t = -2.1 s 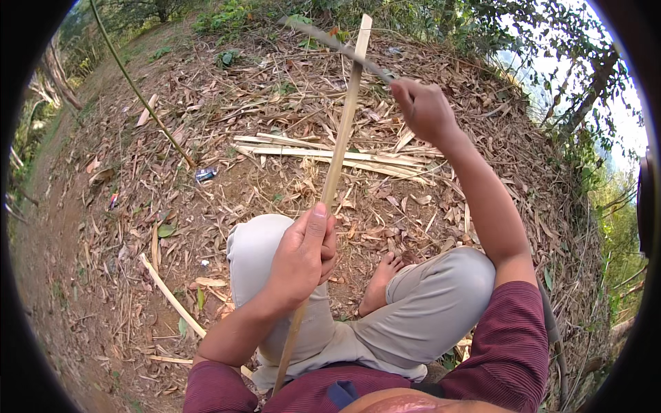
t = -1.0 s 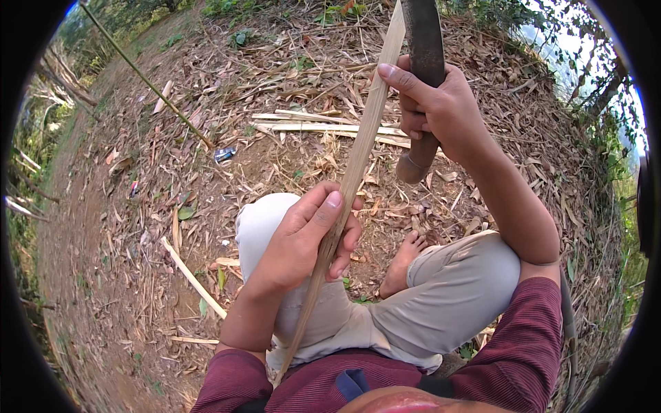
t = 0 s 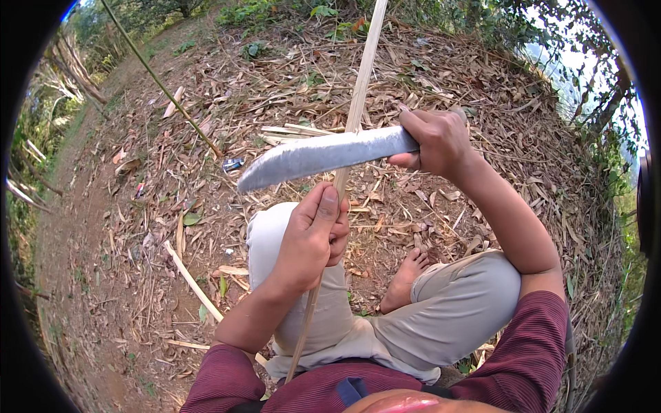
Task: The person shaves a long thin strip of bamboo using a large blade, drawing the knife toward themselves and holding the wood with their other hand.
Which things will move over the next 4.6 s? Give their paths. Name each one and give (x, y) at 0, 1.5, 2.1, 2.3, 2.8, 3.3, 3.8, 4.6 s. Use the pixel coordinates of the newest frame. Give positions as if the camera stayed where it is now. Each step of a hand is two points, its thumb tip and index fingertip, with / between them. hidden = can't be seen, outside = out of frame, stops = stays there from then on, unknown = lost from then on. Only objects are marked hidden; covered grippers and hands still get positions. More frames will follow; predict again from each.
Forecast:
long thin bamboo strip: (341, 181) (316, 146) (326, 145) (340, 143) (333, 137) (334, 138) (335, 139) (331, 147)
machete with wooden handle: (351, 150) (452, 77) (408, 230) hidden hidden hidden hidden hidden
left hand: (331, 188)/(347, 207) (297, 208)/(308, 226) (303, 203)/(316, 225) (312, 202)/(325, 224) (306, 202)/(319, 224) unknown
right hand: (383, 161)/(413, 132) (447, 77)/(439, 108) (418, 232)/(427, 230) (420, 213)/(422, 214) (420, 211)/(422, 213) (420, 214)/(420, 212) (426, 217)/(422, 214) (425, 215)/(426, 216)

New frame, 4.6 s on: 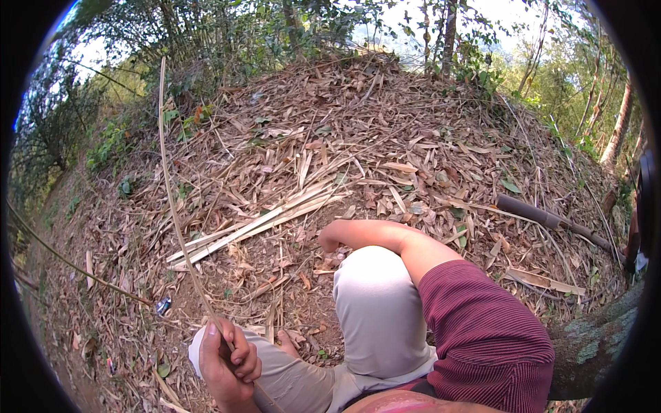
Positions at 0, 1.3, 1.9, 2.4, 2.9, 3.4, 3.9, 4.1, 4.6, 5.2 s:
long thin bamboo strip: (191, 271) (208, 301) (217, 303) (214, 286) (227, 282) (226, 286) (211, 262) (223, 287) (225, 265) (233, 288)
machete with wooden handle: hidden (194, 282) (228, 336) (230, 306) (218, 212) (239, 316) (242, 260) (234, 185) (230, 296) (231, 138)
left hand: (205, 323)/(226, 338) (211, 321)/(231, 320) (223, 325)/(221, 321) (227, 311)/(220, 305) (231, 302)/(247, 297) (241, 314)/(234, 302) (225, 298)/(242, 296) (227, 302)/(243, 300) (232, 306)/(252, 312) (240, 313)/(255, 327)
right hand: (332, 248)/(335, 247) (245, 277)/(234, 253) (251, 295)/(254, 282) (248, 250)/(253, 250) (274, 203)/(276, 203) (258, 263)/(263, 260) (264, 200)/(266, 203) (280, 160)/(285, 160) (266, 239)/(266, 239) (270, 158)/(274, 159)

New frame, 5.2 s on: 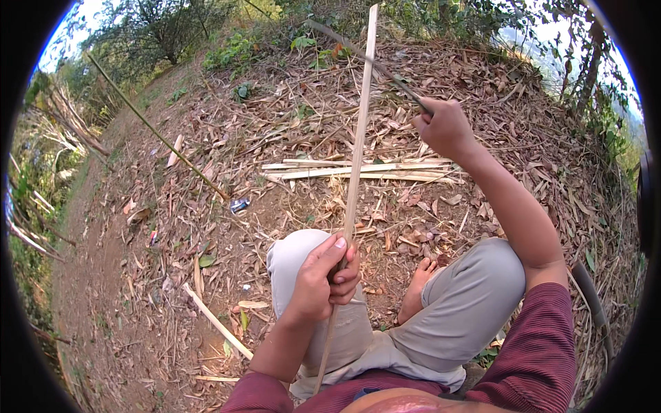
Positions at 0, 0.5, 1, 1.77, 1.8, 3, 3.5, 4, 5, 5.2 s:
long thin bamboo strip: (350, 212) (352, 207) (362, 209) (360, 216) (360, 215) (335, 218) (169, 140) (197, 144) (228, 268) (256, 299)
machete with wooden handle: (393, 78) (482, 73) (409, 91) (468, 81) (473, 84) (414, 126) (359, 113) (323, 154) (360, 248) (351, 258)
left hand: (344, 238)/(350, 257) (342, 235)/(354, 249) (354, 243)/(368, 251) (352, 241)/(365, 255) (351, 240)/(365, 255) (327, 229)/(344, 242) (181, 146)/(195, 141) (178, 138)/(193, 127) (116, 273)/(155, 283) (150, 350)/(180, 334)
right hand: (424, 113)/(427, 116) (464, 88)/(467, 96) (395, 82)/(389, 110) (447, 81)/(437, 104) (449, 85)/(441, 107) (392, 141)/(390, 156) (344, 157)/(349, 161) (314, 185)/(324, 191) (368, 268)/(367, 267) (359, 278)/(357, 276)

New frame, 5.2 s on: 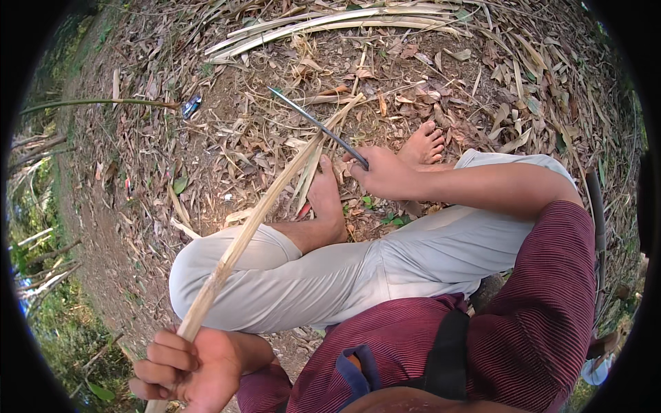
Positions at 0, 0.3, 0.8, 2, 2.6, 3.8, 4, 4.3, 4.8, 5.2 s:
long thin bamboo strip: (219, 277) (278, 292) (299, 276) (270, 323) (263, 315) (269, 300) (252, 298) (261, 293) (253, 293) (252, 289)
machete with wooden handle: (339, 140) (350, 141) (282, 302) (282, 283) (295, 235) (295, 240) (328, 149) (346, 137) (304, 203) (317, 167)
left hand: outside/(165, 388) outside outside outside outside outside outside/(230, 407) outside/(233, 411) outside/(224, 402) outside/(218, 400)
right hand: (354, 167)/(350, 163) (361, 170)/(357, 171) (343, 323)/(333, 269) (335, 304)/(353, 279) (335, 269)/(356, 244) (342, 216)/(358, 210) (346, 194)/(362, 192) (355, 171)/(369, 177) (337, 200)/(349, 196) (339, 184)/(343, 184)

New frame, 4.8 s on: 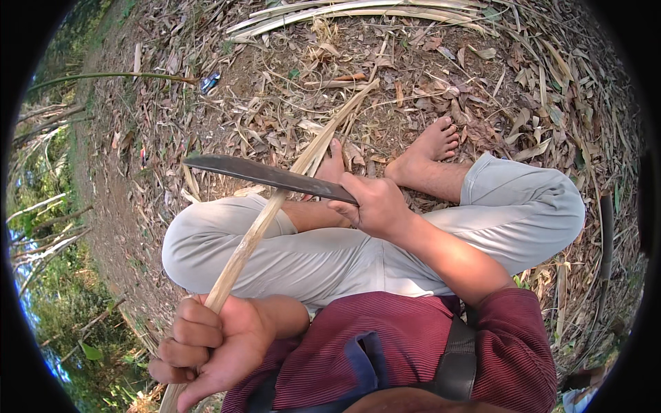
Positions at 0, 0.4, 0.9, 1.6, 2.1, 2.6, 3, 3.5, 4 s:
long thin bamboo strip: (236, 266) (234, 262) (252, 256) (257, 248) (250, 230) (263, 239) (256, 233) (239, 232) (261, 223)
machete with wooden handle: (305, 185) (321, 150) (360, 128) (291, 167) (330, 128) (298, 147) (307, 162) (336, 126) (359, 145)
left hand: outside/(190, 368) outside/(185, 365) (238, 386)/(199, 276) (215, 408)/(208, 324) (195, 384)/(202, 285) (219, 389)/(219, 292) (202, 377)/(207, 283) (182, 363)/(188, 275) (207, 382)/(204, 278)
right hand: (337, 185)/(351, 182) (341, 169)/(346, 170) (362, 151)/(369, 167) (328, 191)/(328, 186) (338, 166)/(342, 174) (336, 167)/(342, 164) (337, 169)/(347, 177) (349, 149)/(353, 167) (355, 149)/(356, 167)

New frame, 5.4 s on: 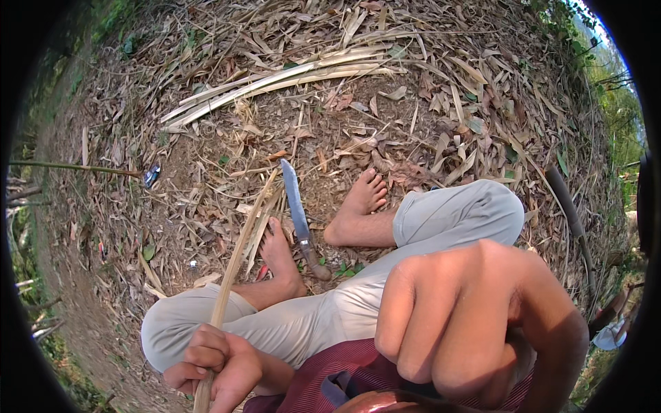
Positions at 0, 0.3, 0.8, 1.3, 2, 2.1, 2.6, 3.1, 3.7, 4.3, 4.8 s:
long thin bamboo strip: (220, 308) (220, 308) (224, 307) (226, 307) (225, 311) (225, 311) (242, 296) (237, 295) (236, 296) (236, 299) (219, 313)
left hand: outside/(196, 367) outside/(197, 369) outside/(199, 364) (209, 411)/(207, 366) outside/(197, 362) outside/(200, 363) (266, 395)/(242, 373) (251, 373)/(230, 363) (252, 377)/(231, 364) (247, 370)/(225, 363) outside/(197, 350)
right hand: outside (495, 385)/outside (261, 240)/(242, 231) (261, 225)/(251, 220) (270, 222)/(263, 220) (270, 225)/(263, 221) (253, 226)/(262, 219) (251, 227)/(263, 223) stops

